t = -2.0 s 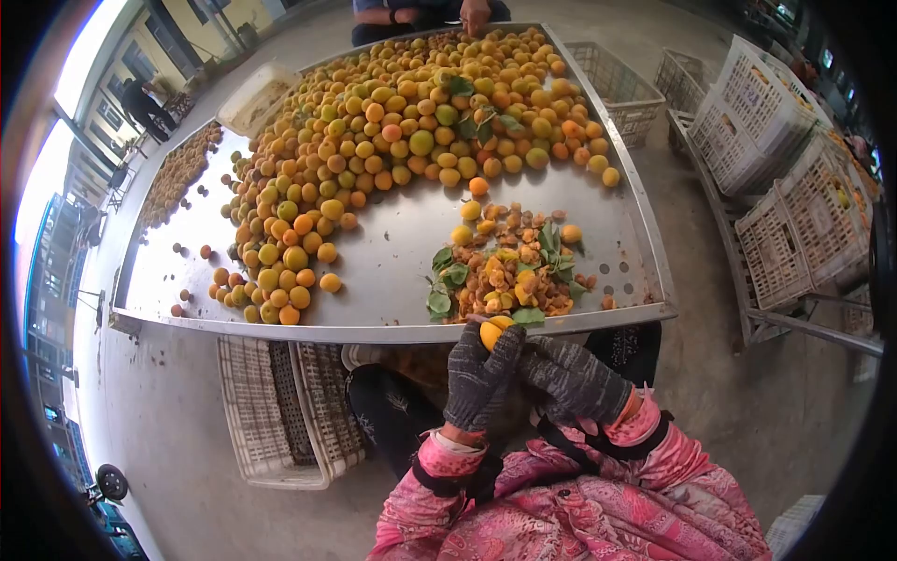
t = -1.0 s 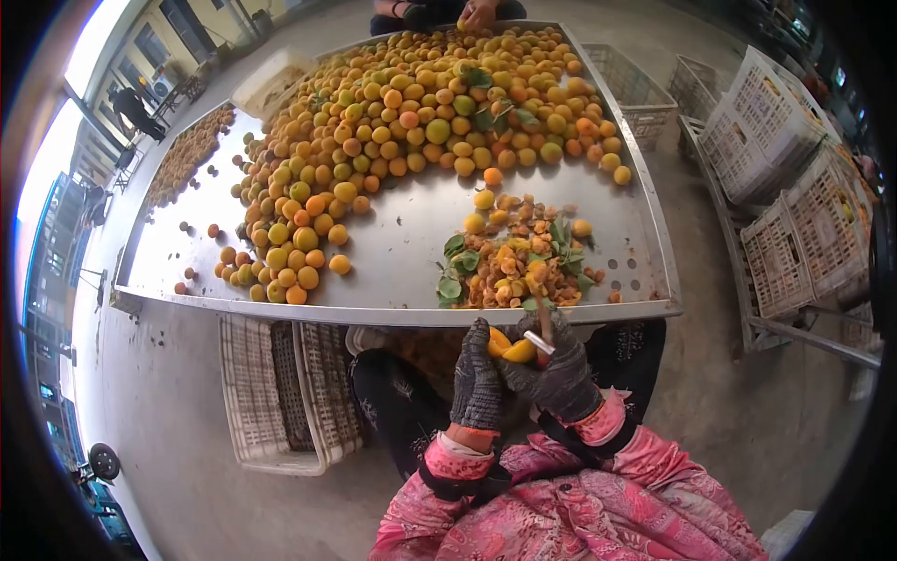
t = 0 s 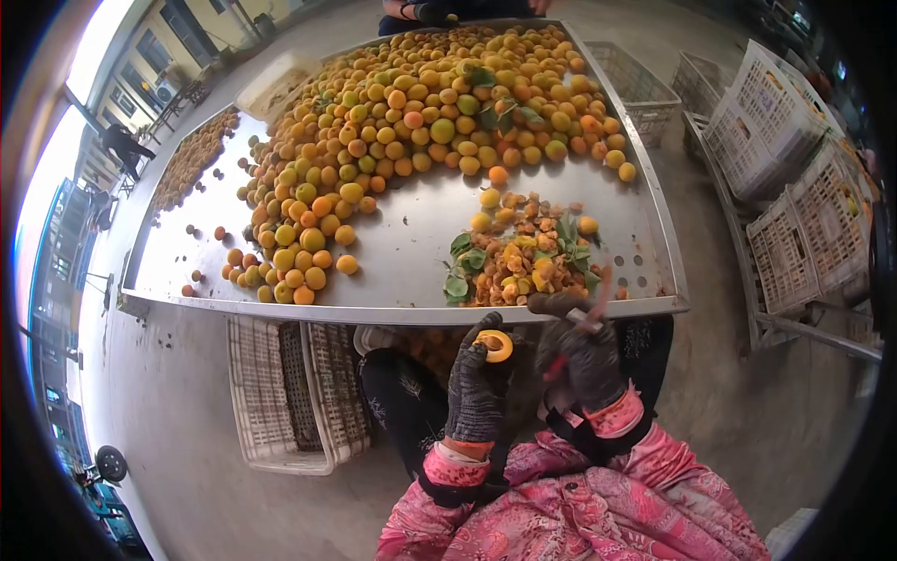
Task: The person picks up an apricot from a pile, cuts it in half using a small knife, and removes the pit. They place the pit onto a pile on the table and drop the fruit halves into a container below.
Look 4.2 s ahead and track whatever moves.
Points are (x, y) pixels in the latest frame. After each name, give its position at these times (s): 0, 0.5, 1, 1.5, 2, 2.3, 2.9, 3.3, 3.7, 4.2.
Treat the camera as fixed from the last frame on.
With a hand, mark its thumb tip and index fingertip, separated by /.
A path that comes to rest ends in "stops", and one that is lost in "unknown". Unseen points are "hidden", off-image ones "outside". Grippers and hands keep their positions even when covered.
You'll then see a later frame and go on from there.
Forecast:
small curved knife: (594, 311) (671, 289) (663, 288) (571, 378) (602, 266) (563, 357) (516, 358) (513, 324) (580, 238) (580, 246)
yellow apricot: (492, 346) (541, 361) (546, 366) (548, 375) (550, 384) (523, 380) (482, 373) (457, 368) hidden hidden
left hand: (480, 338)/(495, 323) (510, 339)/(547, 339) (519, 344)/(547, 341) (559, 386)/(559, 360) (564, 368)/(560, 348) (564, 380)/(560, 354) (495, 331)/(520, 334) (440, 348)/(469, 345) (444, 334)/(455, 326) (508, 174)/(493, 163)
right hand: (545, 337)/(539, 313) (579, 311)/(603, 276) (599, 304)/(606, 275) (550, 380)/(543, 372) (569, 310)/(568, 292) (541, 358)/(528, 340) (521, 375)/(517, 348) (503, 342)/(504, 314) (573, 268)/(588, 240) (579, 277)/(583, 262)

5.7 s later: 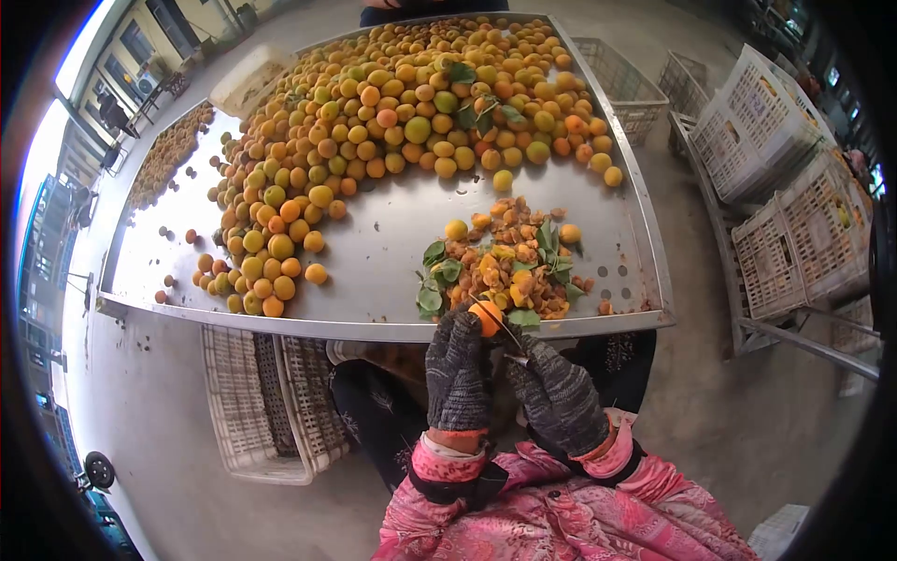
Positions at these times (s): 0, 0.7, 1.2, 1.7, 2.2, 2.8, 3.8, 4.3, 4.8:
small curved knife: (510, 338) (520, 351) (514, 360) (515, 358) (525, 350) (457, 394) (529, 349) (615, 277) (652, 289)
orange apricot: (485, 318) (492, 330) (498, 344) (507, 381) (437, 376) hidden (483, 376) (474, 359) (510, 364)
left hand: (468, 321)/(478, 308) (506, 349)/(499, 325) (503, 348)/(505, 341) (493, 370)/(505, 359) (417, 366)/(443, 366) (444, 392)/(467, 390) (482, 392)/(484, 368) (463, 355)/(476, 333) (524, 361)/(513, 336)
right hand: (519, 377)/(519, 350) (525, 393)/(519, 360) (521, 407)/(509, 383) (501, 406)/(504, 357) (498, 408)/(494, 366) (467, 417)/(466, 391) (493, 382)/(484, 361) (575, 276)/(581, 254) (599, 291)/(590, 262)

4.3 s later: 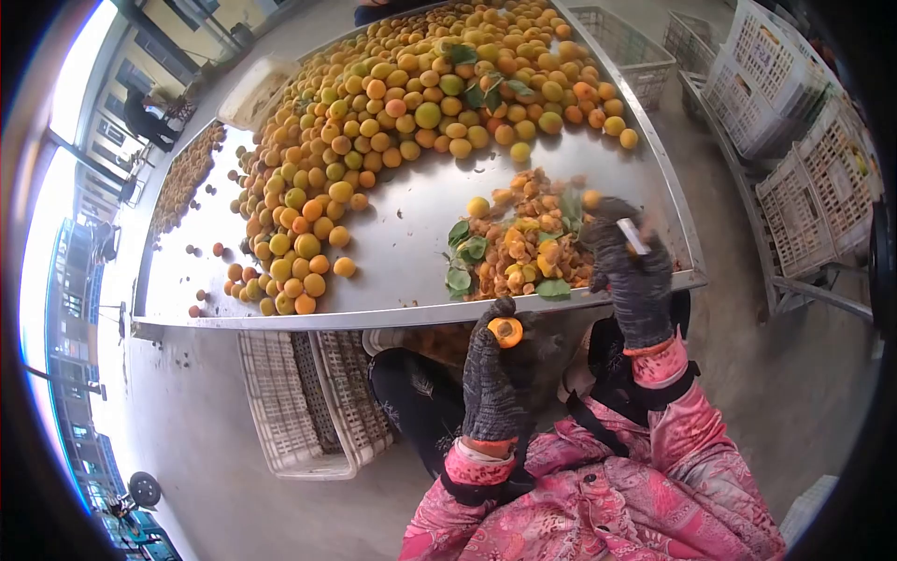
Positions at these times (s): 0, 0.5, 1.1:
small curved knife: (638, 234) (676, 243) (631, 238)
orange apricot: (505, 332) (542, 334) (560, 356)
left hand: (492, 328)/(504, 306) (554, 329)/(542, 306) (556, 329)/(561, 314)
right hand: (596, 237)/(601, 214) (621, 249)/(609, 220) (565, 298)/(569, 263)

